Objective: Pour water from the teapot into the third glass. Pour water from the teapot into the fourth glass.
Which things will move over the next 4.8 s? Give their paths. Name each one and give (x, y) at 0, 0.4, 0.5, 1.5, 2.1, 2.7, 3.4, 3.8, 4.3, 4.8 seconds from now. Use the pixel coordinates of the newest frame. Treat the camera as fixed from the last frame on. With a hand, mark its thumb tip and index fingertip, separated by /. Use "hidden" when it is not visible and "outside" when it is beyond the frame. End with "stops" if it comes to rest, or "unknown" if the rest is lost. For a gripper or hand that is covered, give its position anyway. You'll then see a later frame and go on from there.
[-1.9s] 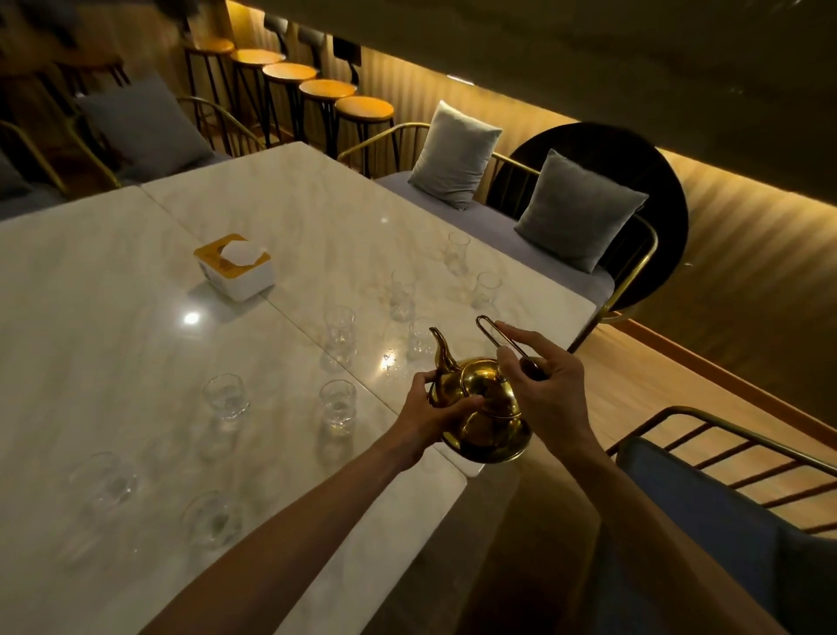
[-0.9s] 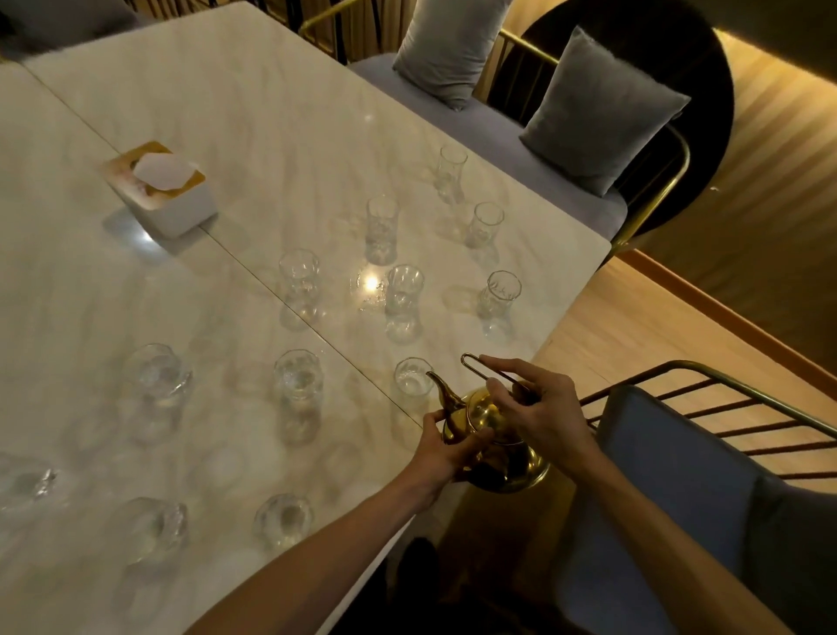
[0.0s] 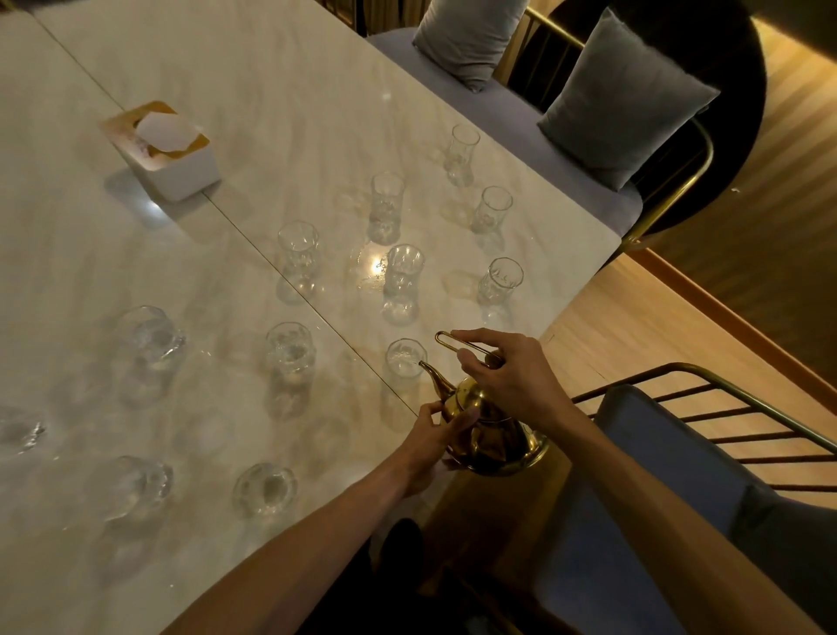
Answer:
gold metal teapot: (489, 424) (494, 427) (494, 428) (494, 430) (495, 428) (479, 429) (485, 430) (513, 394) (457, 292) (370, 263)
left hand: (479, 414)/(454, 405) (480, 415)/(458, 408) (481, 416)/(459, 409) (477, 416)/(458, 410) (477, 417)/(460, 411) (471, 426)/(444, 400) (495, 432)/(452, 393) (520, 399)/(466, 351) (461, 290)/(407, 258) (369, 260)/(342, 245)
right hand: (462, 348)/(453, 327) (461, 350)/(451, 330) (462, 351)/(451, 330) (460, 348)/(451, 329) (457, 348)/(447, 328) (475, 374)/(469, 346) (504, 393)/(504, 361) (542, 353)/(539, 315) (474, 228)/(472, 188) (369, 203)/(359, 163)

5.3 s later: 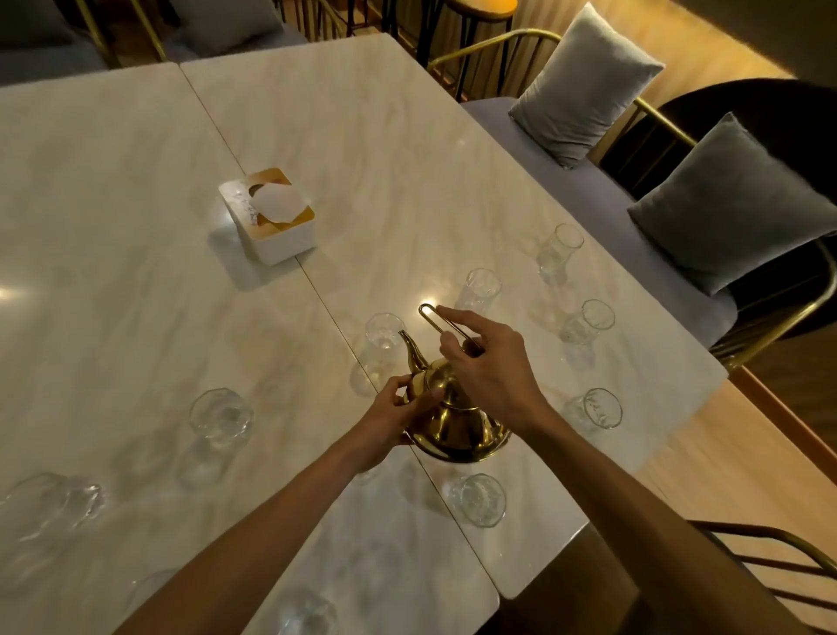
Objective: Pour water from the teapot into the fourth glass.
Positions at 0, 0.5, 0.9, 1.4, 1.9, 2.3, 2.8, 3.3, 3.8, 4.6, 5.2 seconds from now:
gold metal teapot: (456, 407) (455, 399) (454, 397) (455, 396) (451, 393) (451, 394) (454, 394) (455, 394) (449, 401) (544, 412) (584, 446)
left hand: (443, 393)/(424, 379) (440, 376)/(428, 383) (437, 375)/(432, 383) (435, 374)/(436, 383) (431, 369)/(436, 381) (431, 370)/(439, 382) (431, 370)/(441, 379) (439, 369)/(439, 382) (445, 384)/(419, 369) (525, 393)/(493, 361) (571, 419)/(527, 399)
right hand: (450, 331)/(442, 302) (429, 311)/(422, 290) (425, 308)/(419, 290) (422, 307)/(416, 290) (416, 303)/(412, 288) (412, 301)/(408, 289) (415, 303)/(411, 290) (418, 302)/(413, 287) (449, 331)/(443, 305) (594, 364)/(597, 332) (627, 402)/(627, 369)

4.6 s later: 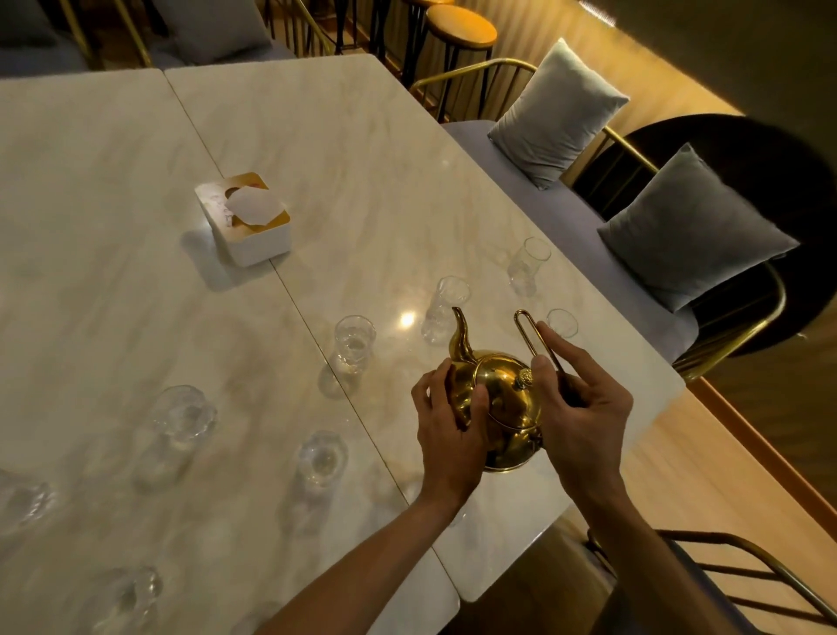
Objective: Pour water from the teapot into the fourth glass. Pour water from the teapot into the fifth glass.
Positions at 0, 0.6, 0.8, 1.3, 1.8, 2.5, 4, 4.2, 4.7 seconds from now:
gold metal teapot: (497, 406) (538, 441) (537, 446) (548, 458) (546, 458) (549, 456) stops
left hand: (480, 387)/(453, 359) (526, 415)/(488, 398) (524, 417)/(485, 405) (524, 424)/(494, 426) (512, 418)/(496, 434) (513, 417)/(497, 436) (510, 416)/(502, 437) stops
right hand: (541, 357)/(545, 328) (575, 397)/(576, 367) (568, 396)/(570, 366) (549, 388)/(545, 361) (534, 374)/(526, 354) (526, 366)/(519, 347) (521, 358)/(511, 343) stops

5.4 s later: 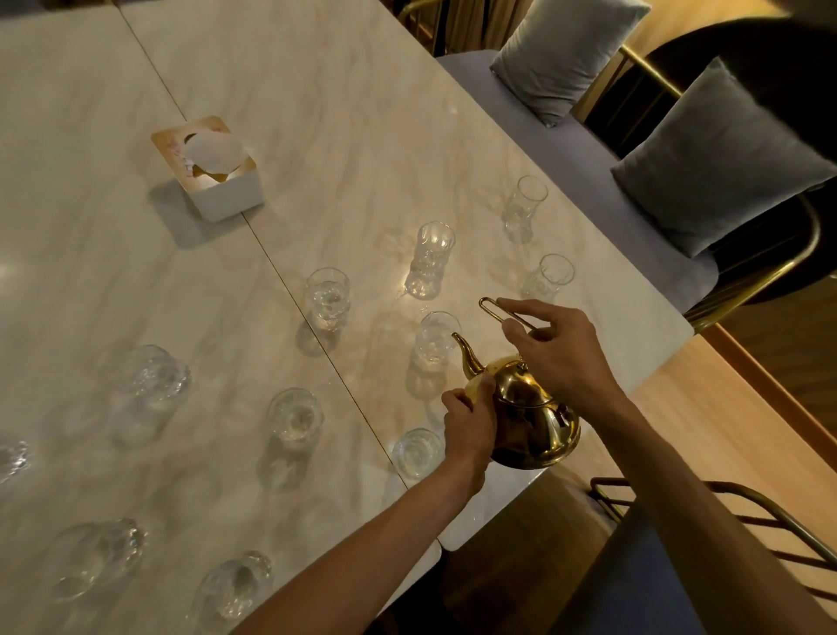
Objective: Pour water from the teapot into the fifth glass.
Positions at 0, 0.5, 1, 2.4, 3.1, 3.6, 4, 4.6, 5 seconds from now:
gold metal teapot: (522, 410) (530, 417) (585, 434) (678, 424) (666, 433) (679, 433) (689, 437) stops
left hand: (487, 372)/(473, 388) (512, 392)/(483, 365) (569, 421)/(541, 374) (643, 409)/(610, 383) (642, 409)/(598, 395) (636, 404)/(604, 398) (657, 412)/(614, 401) stops
right hand: (506, 317)/(498, 295) (560, 347)/(555, 316) (634, 376)/(631, 341) (692, 369)/(682, 340) (649, 365)/(636, 340) (649, 358)/(634, 336) (647, 357)/(631, 336) (645, 355)/(629, 334) (641, 352)/(625, 331)

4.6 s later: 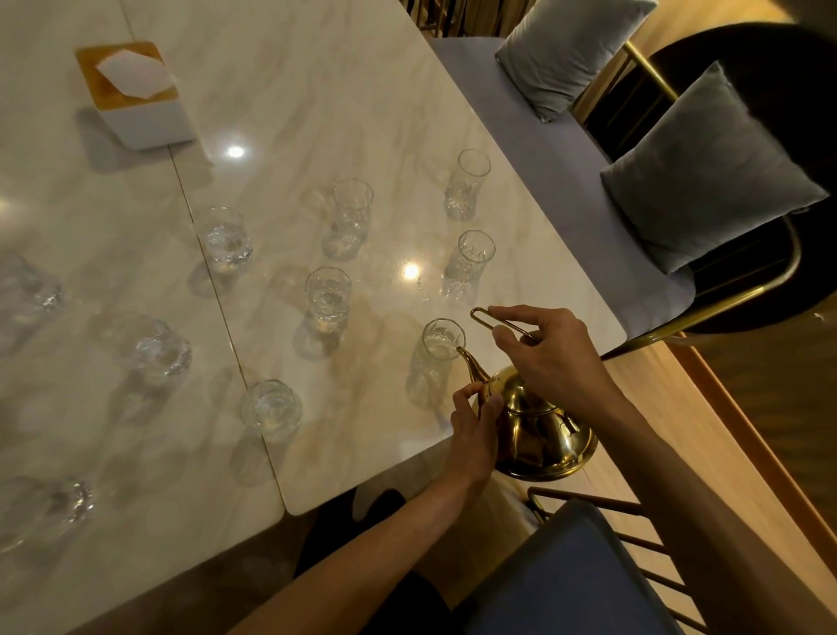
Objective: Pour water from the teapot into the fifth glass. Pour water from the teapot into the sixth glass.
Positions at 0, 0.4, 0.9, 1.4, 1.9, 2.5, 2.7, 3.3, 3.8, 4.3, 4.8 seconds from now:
gold metal teapot: (535, 420) (535, 417) (536, 416) (536, 417) (530, 422) (522, 413) (525, 401) (496, 247) (417, 175) (393, 193) (401, 209)
left hand: (505, 390)/(486, 381) (505, 389)/(485, 379) (502, 385)/(484, 379) (503, 384)/(483, 380) (505, 387)/(480, 382) (505, 395)/(466, 362) (513, 384)/(469, 345) (484, 232)/(438, 193) (410, 169)/(378, 142) (385, 191)/(361, 179) (387, 194)/(371, 211)
right hand: (496, 325)/(488, 303) (493, 321)/(487, 300) (494, 319)/(486, 298) (490, 321)/(484, 299) (497, 329)/(490, 306) (547, 355)/(544, 322) (568, 348)/(566, 315) (570, 154)/(571, 118) (456, 94)/(467, 77) (405, 120)/(417, 108) (390, 131)/(395, 123)

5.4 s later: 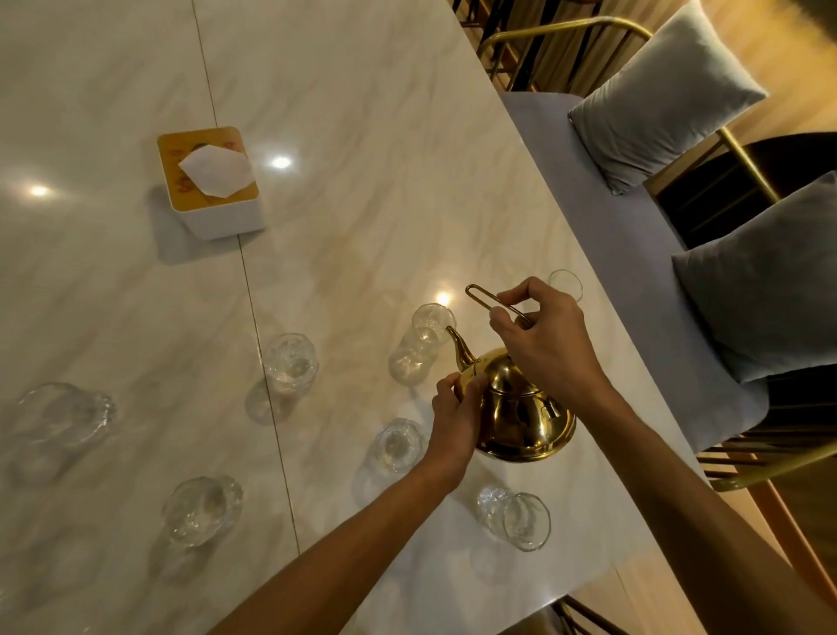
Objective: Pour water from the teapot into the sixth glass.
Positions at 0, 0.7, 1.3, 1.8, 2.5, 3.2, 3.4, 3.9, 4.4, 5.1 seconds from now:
gold metal teapot: (515, 403) (519, 400) (523, 397) (528, 394) (524, 398) (527, 405) (526, 407) (555, 399) (670, 464) (704, 506)
left hand: (485, 370)/(466, 369) (482, 365)/(473, 373) (486, 360)/(481, 372) (485, 360)/(486, 369) (482, 364)/(483, 374) (488, 370)/(483, 377) (492, 367)/(468, 366) (532, 371)/(486, 336) (640, 431)/(585, 384) (665, 472)/(615, 434)
right hand: (494, 305)/(500, 292) (483, 298)/(489, 286) (477, 294)/(482, 285) (475, 287)/(480, 280) (471, 292)/(475, 284) (489, 302)/(490, 292) (507, 311)/(508, 296) (596, 328)/(604, 316) (746, 407)/(762, 398) (741, 447)/(760, 440)

